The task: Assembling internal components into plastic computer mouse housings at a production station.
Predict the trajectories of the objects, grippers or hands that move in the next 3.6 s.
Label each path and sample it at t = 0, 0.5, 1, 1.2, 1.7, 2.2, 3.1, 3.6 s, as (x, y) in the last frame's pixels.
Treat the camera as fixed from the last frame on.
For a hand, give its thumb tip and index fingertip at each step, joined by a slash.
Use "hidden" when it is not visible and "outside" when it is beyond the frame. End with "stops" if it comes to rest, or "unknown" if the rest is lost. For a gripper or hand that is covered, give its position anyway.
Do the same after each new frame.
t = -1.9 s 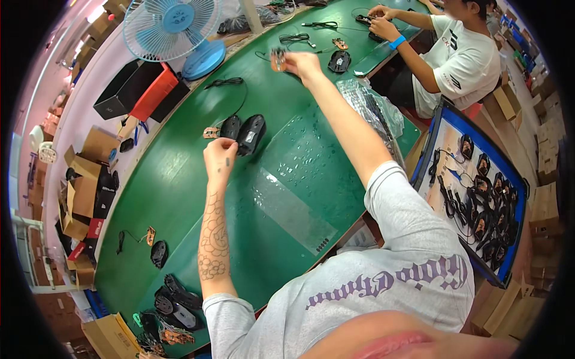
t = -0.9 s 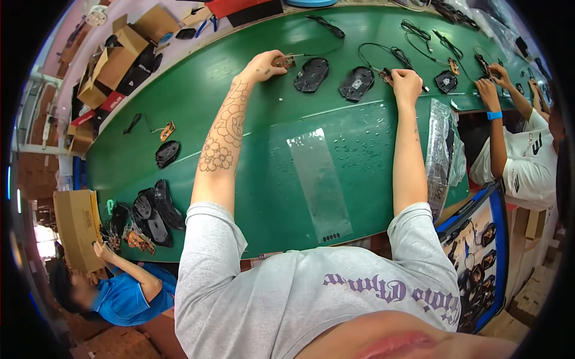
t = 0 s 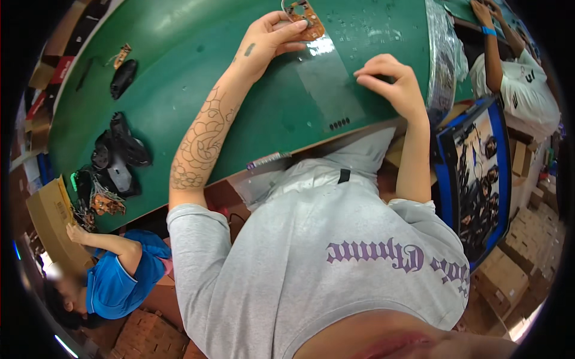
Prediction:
orange mouse circuit board with cable: (305, 20) (321, 42) (320, 44) (318, 44) (320, 42) (294, 25) (288, 17) (289, 19)
left hand: (302, 24)/(304, 20) (319, 50)/(315, 46) (319, 50)/(313, 44) (317, 48)/(313, 43) (318, 50)/(313, 42) (293, 35)/(289, 27) (286, 30)/(280, 20) (288, 32)/(283, 19)
right hand: (363, 80)/(361, 74) (355, 125)/(353, 121) (355, 125)/(356, 121) (353, 125)/(355, 122) (358, 115)/(361, 112) (319, 12)/(314, 8) (301, 11)/(292, 9) (300, 10)/(296, 9)

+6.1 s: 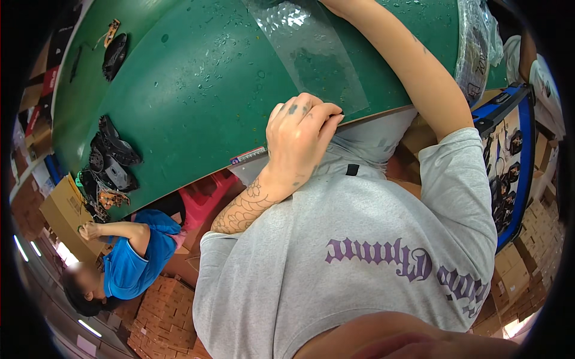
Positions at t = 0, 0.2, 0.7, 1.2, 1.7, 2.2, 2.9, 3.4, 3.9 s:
left hand: (332, 119)/(333, 115) (333, 119)/(334, 115) (331, 113)/(332, 114) (336, 106)/(336, 108) (330, 113)/(331, 116) outside outside outside outside

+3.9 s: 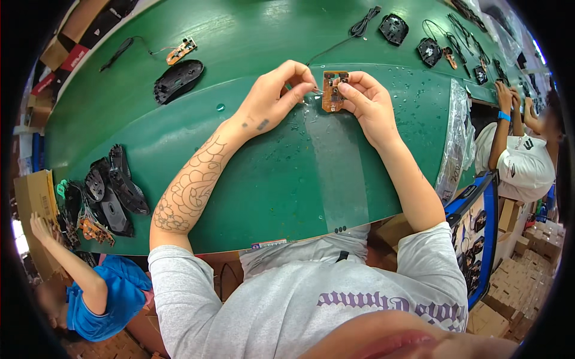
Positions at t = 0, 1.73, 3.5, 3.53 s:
orange mouse circuit board with cable: (334, 92) (328, 91) (320, 19) (325, 21)
left hand: (306, 91)/(306, 85) (308, 89)/(291, 92) (320, 3)/(314, 6) (321, 8)/(316, 12)
right hand: (342, 88)/(337, 81) (333, 90)/(333, 83) (359, 86)/(356, 68) (368, 95)/(366, 77)

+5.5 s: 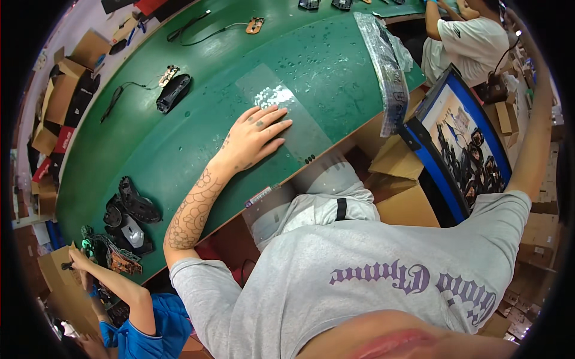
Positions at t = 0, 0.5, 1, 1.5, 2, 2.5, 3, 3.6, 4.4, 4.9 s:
orange mouse circuit board with cable: (168, 75) (168, 75) (168, 75) (168, 75) (168, 75) (168, 75) (168, 75) (192, 41) (217, 40) (218, 41)
left hand: (281, 137)/(290, 120) (270, 142)/(277, 123) (268, 143)/(275, 126) (269, 143)/(278, 125) (275, 149)/(290, 131) (275, 154)/(290, 134) (219, 74)/(214, 59) (202, 44)/(198, 47) (225, 48)/(213, 39) (226, 49)/(213, 39)

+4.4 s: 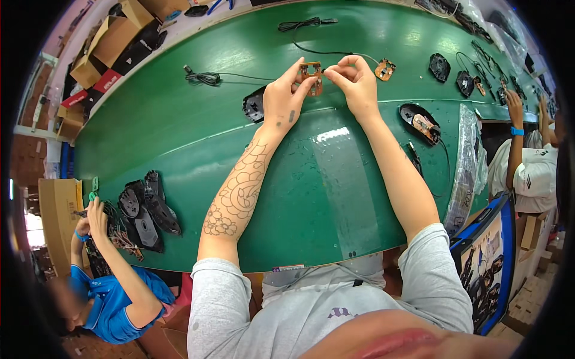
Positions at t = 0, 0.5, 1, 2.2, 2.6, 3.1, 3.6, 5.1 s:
orange mouse circuit board with cable: (311, 78) (311, 79) (314, 79) hidden (320, 89) (312, 82) (301, 86) (292, 98)
left hand: (313, 83)/(302, 63) (313, 84)/(303, 64) (314, 84)/(307, 65) (346, 255)/(347, 253) (348, 254)/(346, 255) (351, 252)/(352, 251) (350, 268)/(350, 266) (282, 96)/(282, 94)
right hand: (329, 74)/(337, 66) (329, 76)/(344, 72) (329, 76)/(344, 76) (317, 63)/(308, 63) (319, 77)/(311, 75) (321, 72)/(315, 69) (313, 77)/(305, 73) (309, 89)/(305, 85)

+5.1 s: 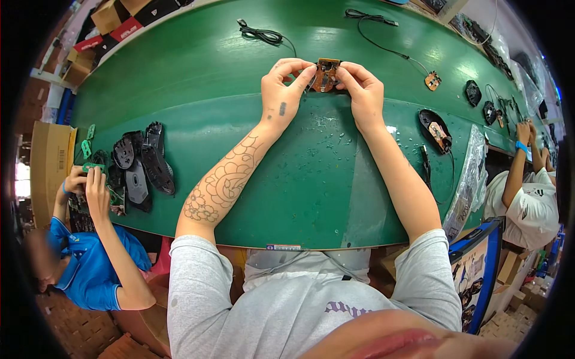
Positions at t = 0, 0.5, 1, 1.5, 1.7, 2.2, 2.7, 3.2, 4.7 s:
orange mouse circuit board with cable: (326, 75) (325, 76) (326, 78) (322, 79) (343, 75) outside (381, 56) stops
left hand: (313, 73)/(313, 71) (313, 73)/(312, 70) (312, 75)/(311, 68) (306, 69)/(309, 67) (312, 67)/(314, 67) outside (330, 13)/(334, 7) (355, 201)/(379, 192) (356, 209)/(381, 191)
right hand: (340, 73)/(336, 68) (337, 74)/(334, 68) (336, 75)/(332, 70) (332, 76)/(328, 71) (338, 74)/(333, 69) (341, 71)/(332, 64) (343, 69)/(333, 62) (376, 71)/(367, 65) (351, 238)/(352, 237)

